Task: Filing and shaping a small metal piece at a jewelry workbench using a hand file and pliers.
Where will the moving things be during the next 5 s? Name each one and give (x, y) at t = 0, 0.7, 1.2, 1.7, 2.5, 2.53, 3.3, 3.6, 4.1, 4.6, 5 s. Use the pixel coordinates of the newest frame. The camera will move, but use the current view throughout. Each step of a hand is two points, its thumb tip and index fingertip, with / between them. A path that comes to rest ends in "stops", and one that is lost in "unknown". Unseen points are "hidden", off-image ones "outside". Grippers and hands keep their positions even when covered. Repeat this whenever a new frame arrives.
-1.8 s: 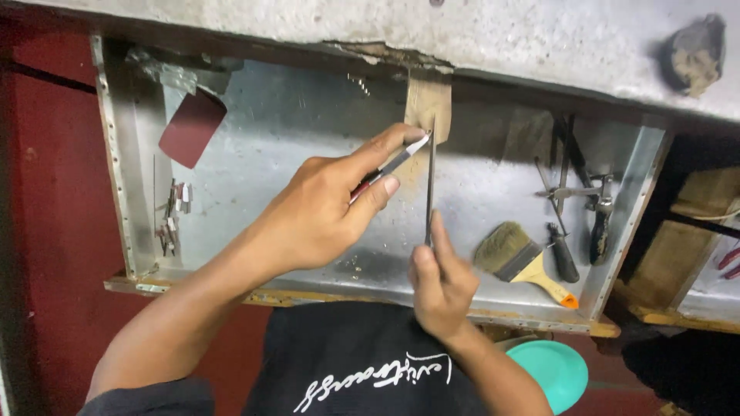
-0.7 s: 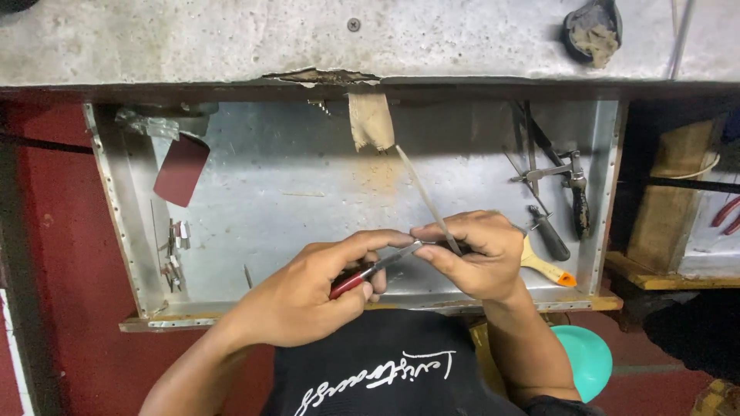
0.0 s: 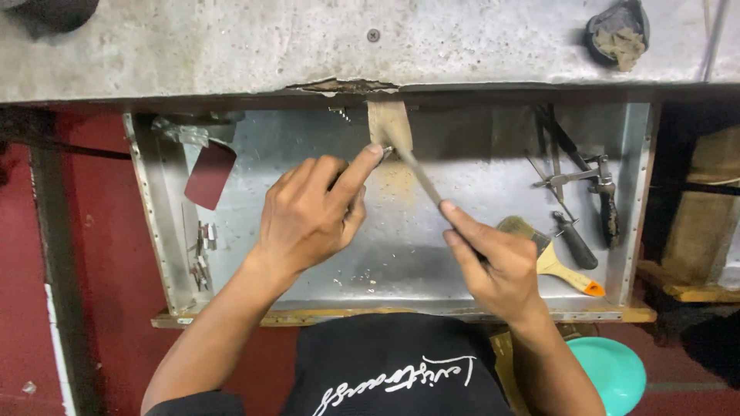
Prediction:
metal hand file: (430, 191) (415, 185) (431, 202) (408, 178) (425, 192) (432, 199) (429, 201) (438, 205) (417, 176) (439, 199) (422, 185)
left hand: (349, 186)/(375, 150) (344, 167)/(380, 144) (350, 167)/(387, 142) (349, 167)/(384, 144) (350, 164)/(389, 142) (351, 165)/(389, 143) (351, 167)/(387, 142) (352, 169)/(389, 142) (340, 167)/(383, 143) (338, 173)/(386, 141) (338, 174)/(381, 143)
right hand: (452, 232)/(452, 207) (430, 223)/(433, 199) (457, 241)/(448, 220) (441, 221)/(426, 199) (457, 228)/(444, 205) (458, 231)/(447, 209) (445, 237)/(440, 218) (458, 237)/(452, 218) (463, 216)/(436, 194) (459, 240)/(456, 219) (448, 228)/(438, 206)

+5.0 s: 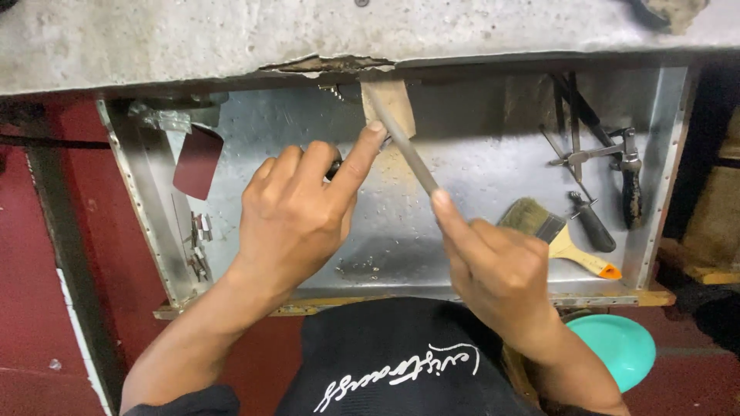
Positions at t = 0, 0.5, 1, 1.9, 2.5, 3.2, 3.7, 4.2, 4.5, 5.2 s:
metal hand file: (423, 173) (434, 195) (437, 195) (438, 199) (448, 187) (445, 189) (440, 190) (432, 188) (431, 192) (437, 186)
red-handled pliers: (334, 169) (338, 160) (339, 159) (339, 161) (395, 291) (370, 277) (334, 171) (318, 164) (319, 163) (328, 173)
small silver metal piece: (390, 138) (386, 140) (388, 139) (386, 140) (446, 249) (413, 182) (392, 138) (380, 128) (382, 129) (386, 138)
left hand: (327, 165)/(374, 128) (344, 157)/(380, 131) (345, 155)/(382, 130) (338, 157)/(382, 130) (407, 309)/(433, 249) (370, 279)/(410, 232) (326, 174)/(378, 137) (310, 159)/(368, 117) (299, 162)/(368, 117) (309, 166)/(372, 127)
right hand: (452, 220)/(441, 198) (460, 232)/(450, 211) (461, 235)/(452, 209) (459, 235)/(451, 216) (440, 250)/(442, 226) (446, 241)/(452, 206) (460, 240)/(455, 199) (461, 242)/(457, 205) (460, 249)/(456, 209) (470, 219)/(458, 205)

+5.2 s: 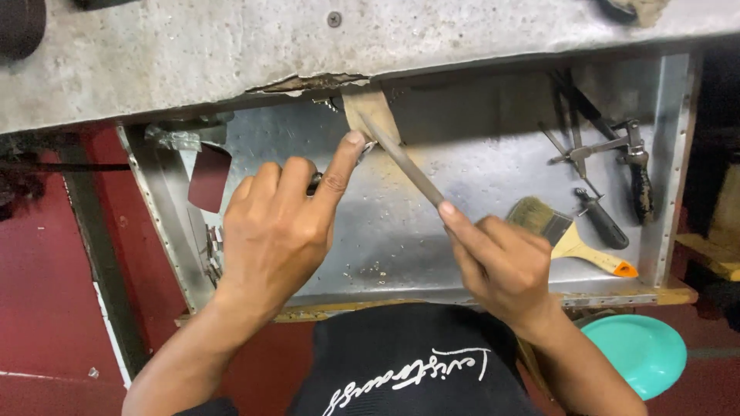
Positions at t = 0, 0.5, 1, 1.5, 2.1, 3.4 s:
metal hand file: (428, 188) (412, 178) (436, 184) (447, 191) (421, 172) (417, 180)
red-handled pliers: (316, 181) (319, 181) (346, 185) (361, 279) (336, 184) hidden
small silver metal piece: (370, 146) (374, 149) (378, 151) (424, 252) (362, 152) (360, 146)
left hand: (299, 176)/(355, 135) (296, 181)/(356, 133) (332, 209)/(351, 150) (356, 293)/(393, 248) (332, 206)/(347, 148) (339, 201)/(348, 142)
right hand: (463, 220)/(448, 207) (460, 208)/(427, 201) (453, 219)/(458, 190) (429, 250)/(439, 236) (442, 229)/(444, 195) (429, 234)/(433, 199)

